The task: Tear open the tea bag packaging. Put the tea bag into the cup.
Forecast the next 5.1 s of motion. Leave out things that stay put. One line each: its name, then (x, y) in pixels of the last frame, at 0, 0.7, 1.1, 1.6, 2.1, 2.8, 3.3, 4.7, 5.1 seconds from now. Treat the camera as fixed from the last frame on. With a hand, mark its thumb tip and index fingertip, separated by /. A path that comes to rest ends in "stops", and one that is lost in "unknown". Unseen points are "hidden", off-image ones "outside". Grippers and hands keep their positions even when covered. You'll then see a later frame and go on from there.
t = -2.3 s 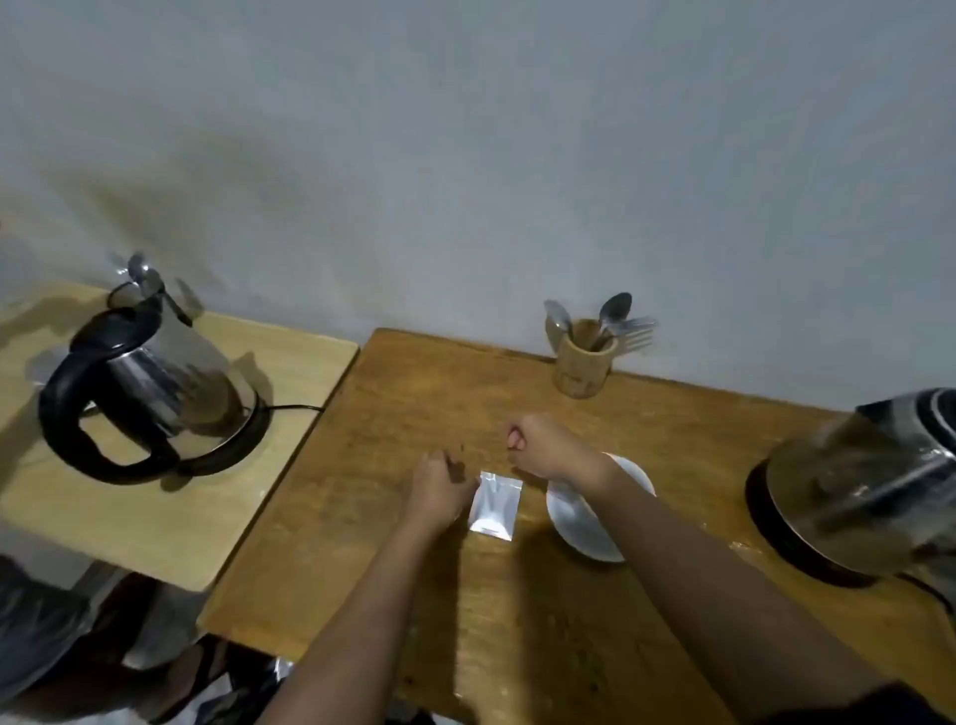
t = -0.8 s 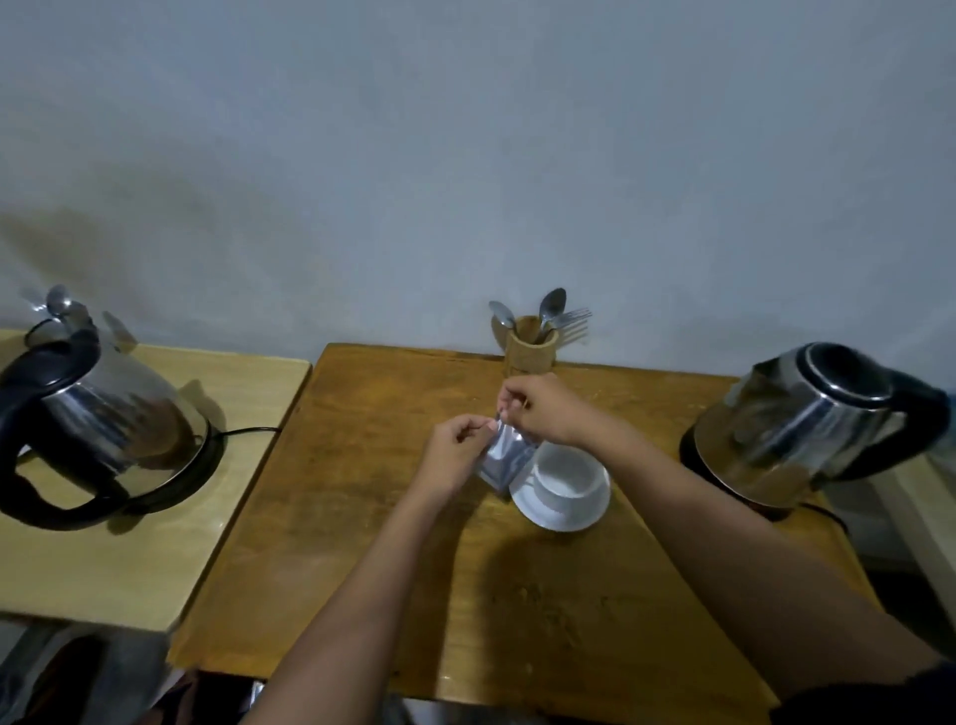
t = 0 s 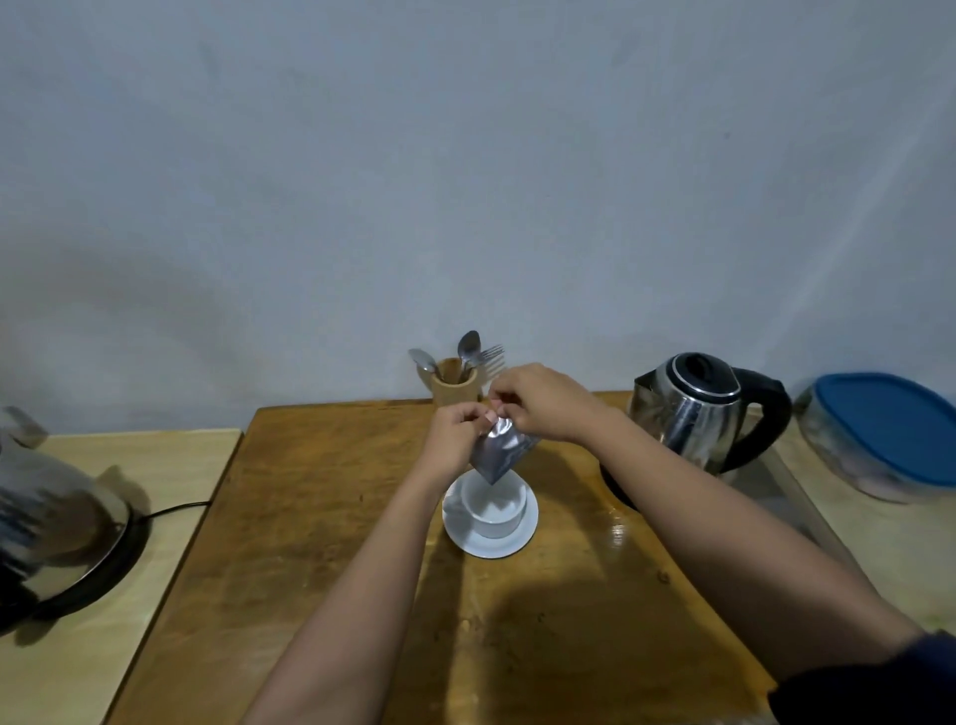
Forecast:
silver foil tea sachet: (502, 450) (498, 431) (494, 412) (484, 402) (483, 390) (481, 407) (404, 409) (453, 427) (512, 443)
left hand: (494, 416)/(504, 426) (488, 402)/(501, 398) (486, 391)/(491, 387) (470, 368)/(475, 367) (480, 368)/(496, 380) (471, 382)/(484, 392) (382, 392)/(400, 397) (430, 420)/(433, 413) (461, 471)/(459, 458)
right hand: (508, 408)/(507, 416) (507, 394)/(493, 394) (493, 371)/(506, 399) (497, 370)/(492, 378) (479, 353)/(490, 367) (484, 370)/(495, 384) (477, 418)/(485, 434) (455, 430)/(457, 427) (521, 445)/(518, 440)

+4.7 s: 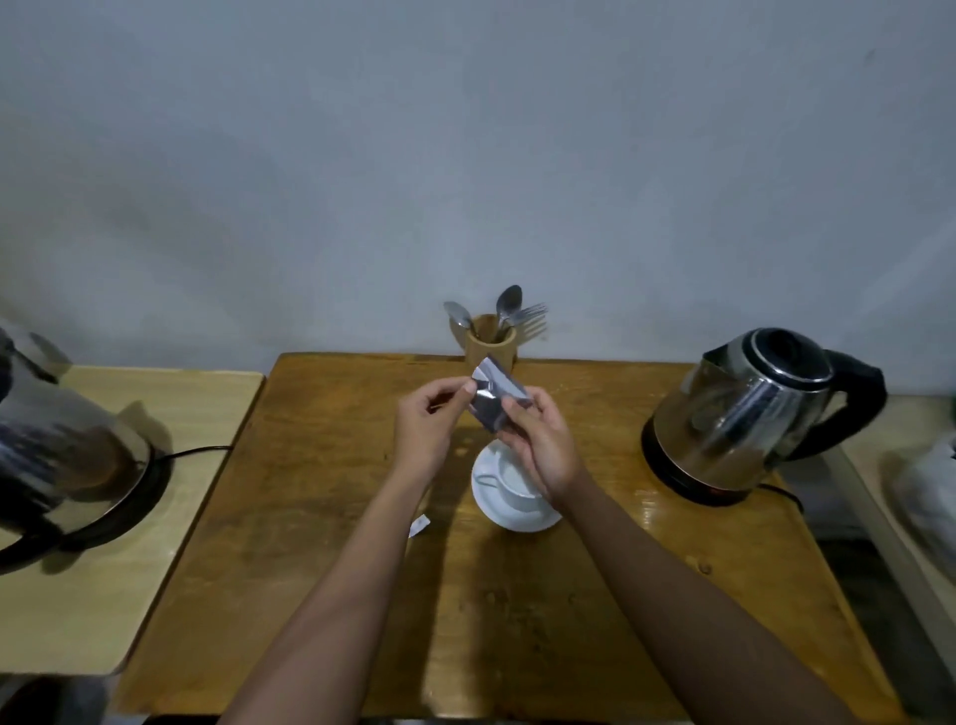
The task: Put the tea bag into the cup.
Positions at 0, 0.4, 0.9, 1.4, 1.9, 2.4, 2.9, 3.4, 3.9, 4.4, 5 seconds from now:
silver foil tea sachet: (497, 395) (557, 416) (543, 444) (535, 454) (531, 456) (537, 458) (539, 458) (541, 457) (540, 453) (542, 443) (421, 495)
left hand: (471, 385)/(474, 377) (498, 440)/(495, 426) (481, 470)/(490, 459) (484, 467)/(487, 453) (482, 467)/(485, 453) (482, 468)/(485, 454) (482, 467)/(487, 455) (484, 467)/(489, 455) (484, 468)/(489, 454) (483, 461)/(487, 449) (402, 501)/(402, 499)
right hand: (499, 397)/(500, 395) (568, 418)/(563, 412) (556, 436)/(555, 439) (544, 437)/(536, 439) (546, 444)/(524, 436) (541, 450)/(543, 453) (544, 453)/(542, 447) (541, 446)/(538, 443) (546, 453)/(544, 444) (553, 436)/(553, 447) (433, 502)/(442, 499)

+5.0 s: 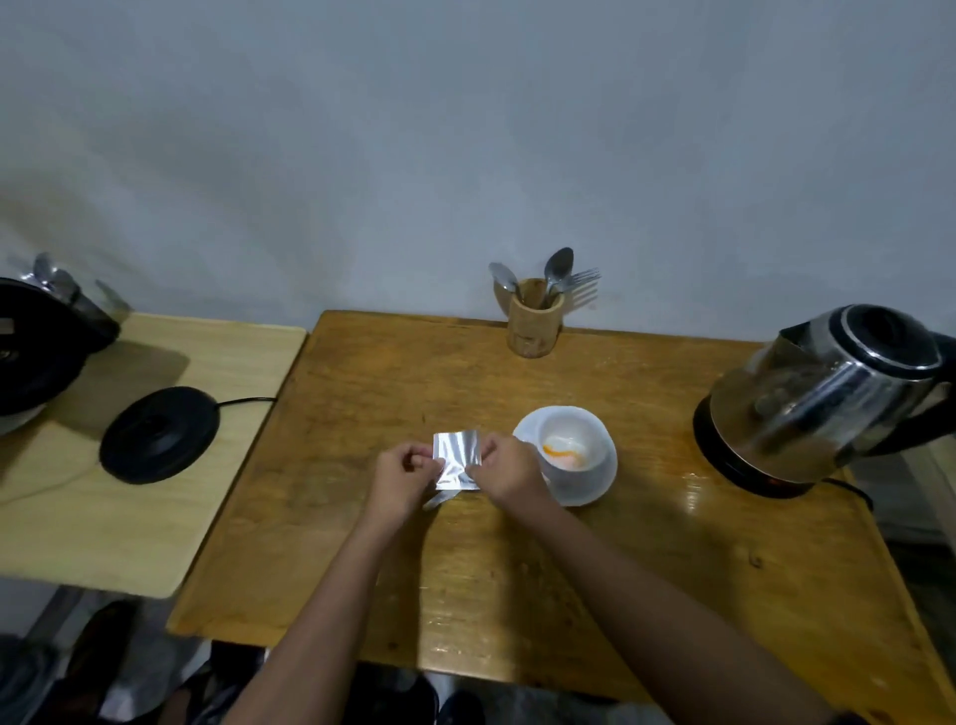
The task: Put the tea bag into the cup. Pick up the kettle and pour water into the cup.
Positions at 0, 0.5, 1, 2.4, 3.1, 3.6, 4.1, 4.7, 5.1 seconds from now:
silver foil tea sachet: (457, 460) (439, 497) stops
steel electric kettle with black handle: (829, 399) (829, 399) (829, 399) (807, 403) (814, 385) (744, 388) (713, 450) (724, 456) (720, 450)
left hand: (438, 465)/(438, 463) (419, 498)/(422, 490) (415, 497)/(422, 472) (530, 426)/(541, 432) (524, 426)/(533, 436) (526, 428)/(534, 442) (525, 432)/(532, 441) stops
right hand: (469, 468)/(479, 466) (448, 505)/(456, 489) (464, 500)/(460, 496) outside/(955, 366) outside (824, 330)/(872, 351) (758, 391)/(785, 378) (727, 403)/(750, 394) (701, 404)/(721, 387)

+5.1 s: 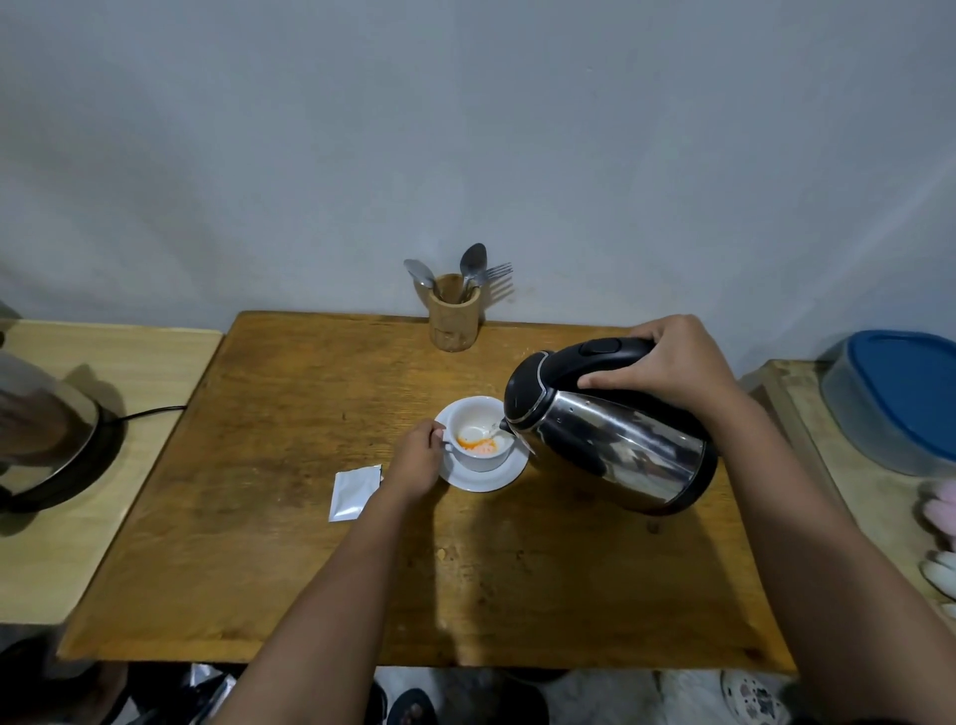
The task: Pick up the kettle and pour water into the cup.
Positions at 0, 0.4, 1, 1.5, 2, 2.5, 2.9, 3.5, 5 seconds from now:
steel electric kettle with black handle: (611, 428) (614, 426) (615, 428) (614, 427) (616, 422) (615, 420) (615, 418) (617, 420) (722, 352)
right hand: (576, 385)/(600, 369) (581, 379)/(604, 367) (581, 385)/(605, 370) (576, 385)/(599, 365) (578, 381)/(606, 369) (576, 378)/(607, 368) (573, 376)/(600, 360) (578, 379)/(614, 368) (824, 320)/(845, 342)

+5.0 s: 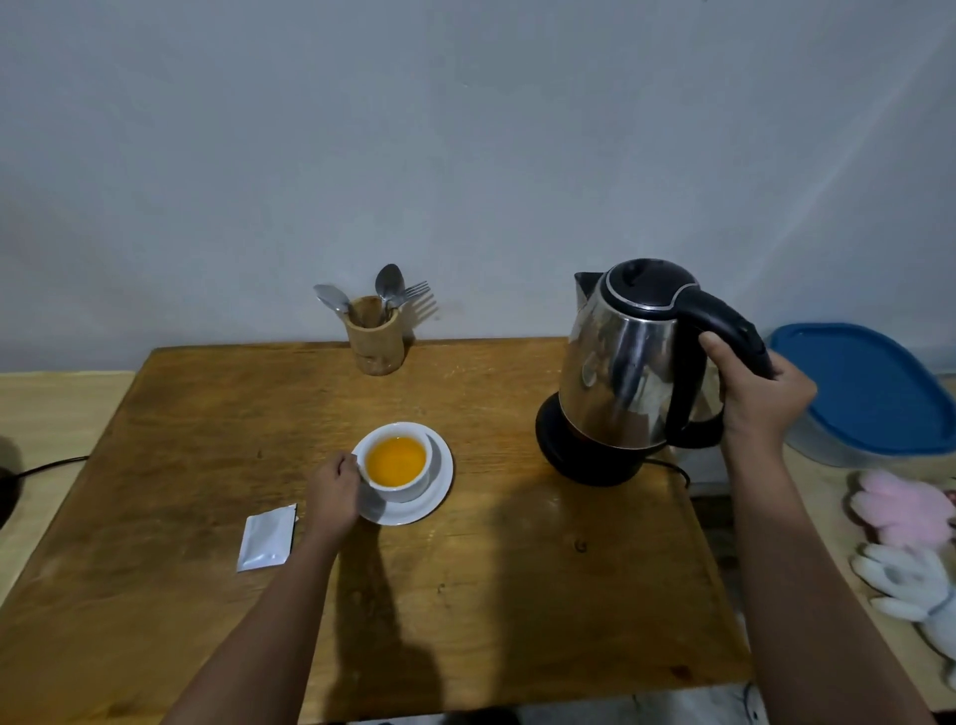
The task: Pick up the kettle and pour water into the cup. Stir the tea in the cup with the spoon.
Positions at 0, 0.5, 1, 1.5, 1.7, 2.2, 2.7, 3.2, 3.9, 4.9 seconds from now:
steel electric kettle with black handle: (635, 360) (616, 381) (614, 383) (623, 385) (625, 387) (622, 392) (640, 389) stops
metal spoon: (351, 312) (351, 312) (351, 312) (351, 312) (351, 312) (351, 312) (351, 312) (351, 312) (355, 275) (429, 446)
right hand: (707, 328)/(728, 350) (682, 358)/(702, 352) (689, 351)/(709, 338) (717, 351)/(724, 357) (714, 355)/(721, 363) (705, 391)/(730, 373) (595, 370)/(604, 350) (367, 312)/(358, 319) (339, 274)/(341, 283) (439, 432)/(434, 436)

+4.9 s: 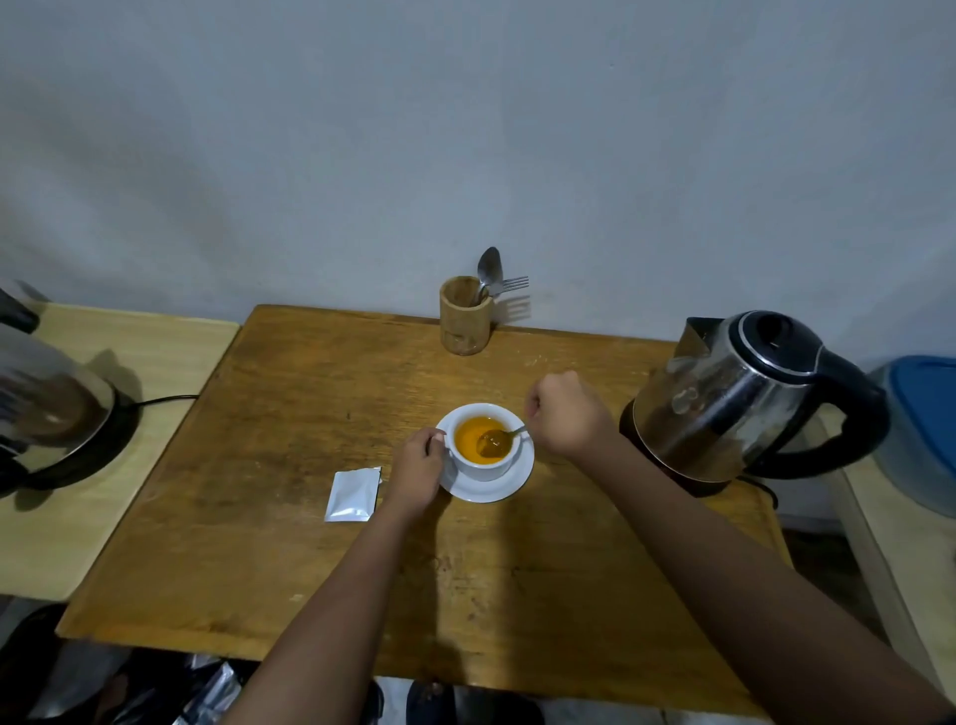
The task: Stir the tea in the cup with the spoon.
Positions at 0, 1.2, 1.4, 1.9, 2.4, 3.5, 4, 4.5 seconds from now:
metal spoon: (520, 431) (484, 424) (500, 423) (481, 422) (509, 414) (588, 486) (569, 482) (571, 486)
right hand: (534, 417)/(529, 420) (476, 401)/(476, 410) (493, 401)/(494, 408) (476, 406)/(476, 413) (511, 411)/(504, 413) (621, 513)/(616, 502) (585, 519)/(585, 525) (582, 524)/(582, 530)

